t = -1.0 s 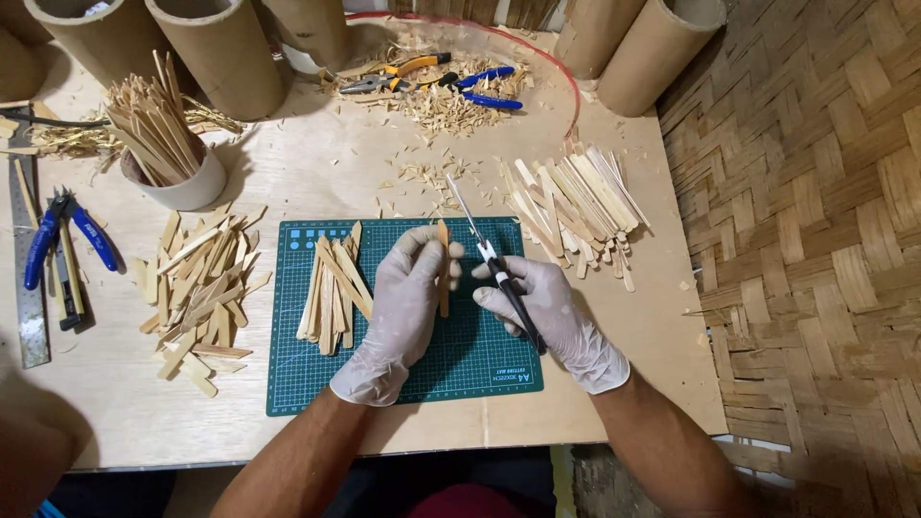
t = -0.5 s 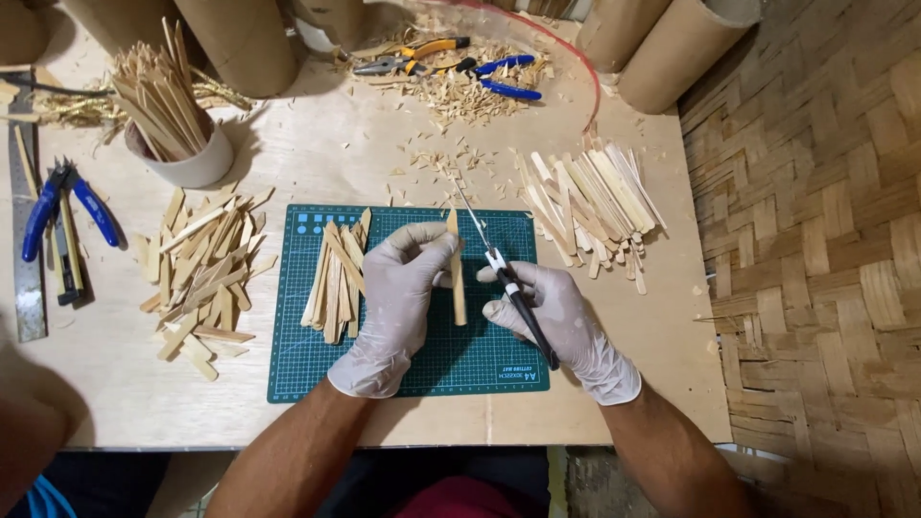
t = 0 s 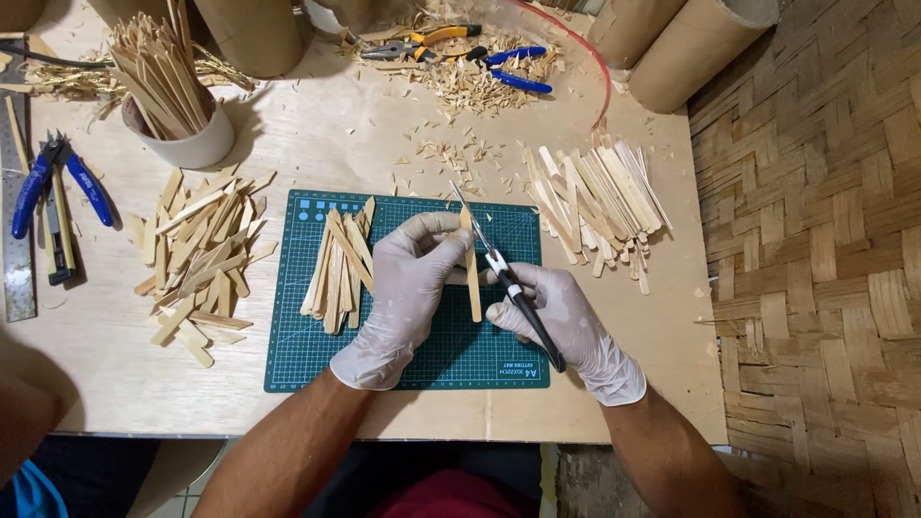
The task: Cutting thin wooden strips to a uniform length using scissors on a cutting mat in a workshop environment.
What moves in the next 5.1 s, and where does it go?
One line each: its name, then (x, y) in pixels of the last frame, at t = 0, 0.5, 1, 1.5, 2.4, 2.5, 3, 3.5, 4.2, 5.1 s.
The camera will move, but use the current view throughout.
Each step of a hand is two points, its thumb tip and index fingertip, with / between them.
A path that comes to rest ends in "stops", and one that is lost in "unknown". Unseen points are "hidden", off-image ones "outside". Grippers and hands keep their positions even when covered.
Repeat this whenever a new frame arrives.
black and white scissors: (502, 273) (504, 272) (508, 274) (509, 274) (515, 261) (531, 256) (625, 202) (588, 214) (626, 204) (512, 280)
pointed wooden craft stick: (471, 265) (471, 264) (478, 272) (484, 282) (481, 275) (472, 266) (363, 264) stops
left hand: (486, 231)/(480, 222) (478, 231)/(473, 223) (490, 241)/(483, 233) (493, 248)/(486, 246) (485, 245)/(479, 240) (477, 238)/(470, 227) (366, 219)/(364, 208) (483, 255)/(482, 238) (498, 257)/(500, 235) (491, 240)/(475, 225)
right hand: (483, 313)/(483, 285) (488, 310)/(488, 284) (490, 313)/(489, 287) (488, 314)/(489, 293) (492, 296)/(494, 273) (502, 282)/(504, 258) (612, 226)/(628, 193) (581, 235)/(597, 213) (582, 237)/(585, 219) (493, 315)/(493, 274)

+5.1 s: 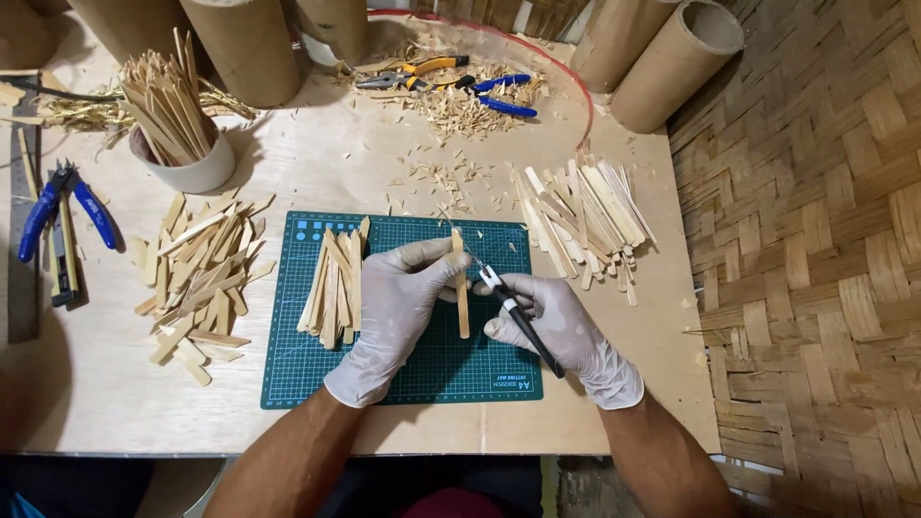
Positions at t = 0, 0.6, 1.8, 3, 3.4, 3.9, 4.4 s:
flat wooden craft stick: (460, 283) (463, 283) (476, 302) (463, 283) (463, 282) (470, 287) (478, 299)
left hand: (478, 255)/(464, 242) (478, 255)/(468, 247) (489, 267)/(480, 262) (470, 246)/(468, 246) (466, 246)/(466, 247) (469, 253)/(468, 256) (482, 264)/(477, 262)

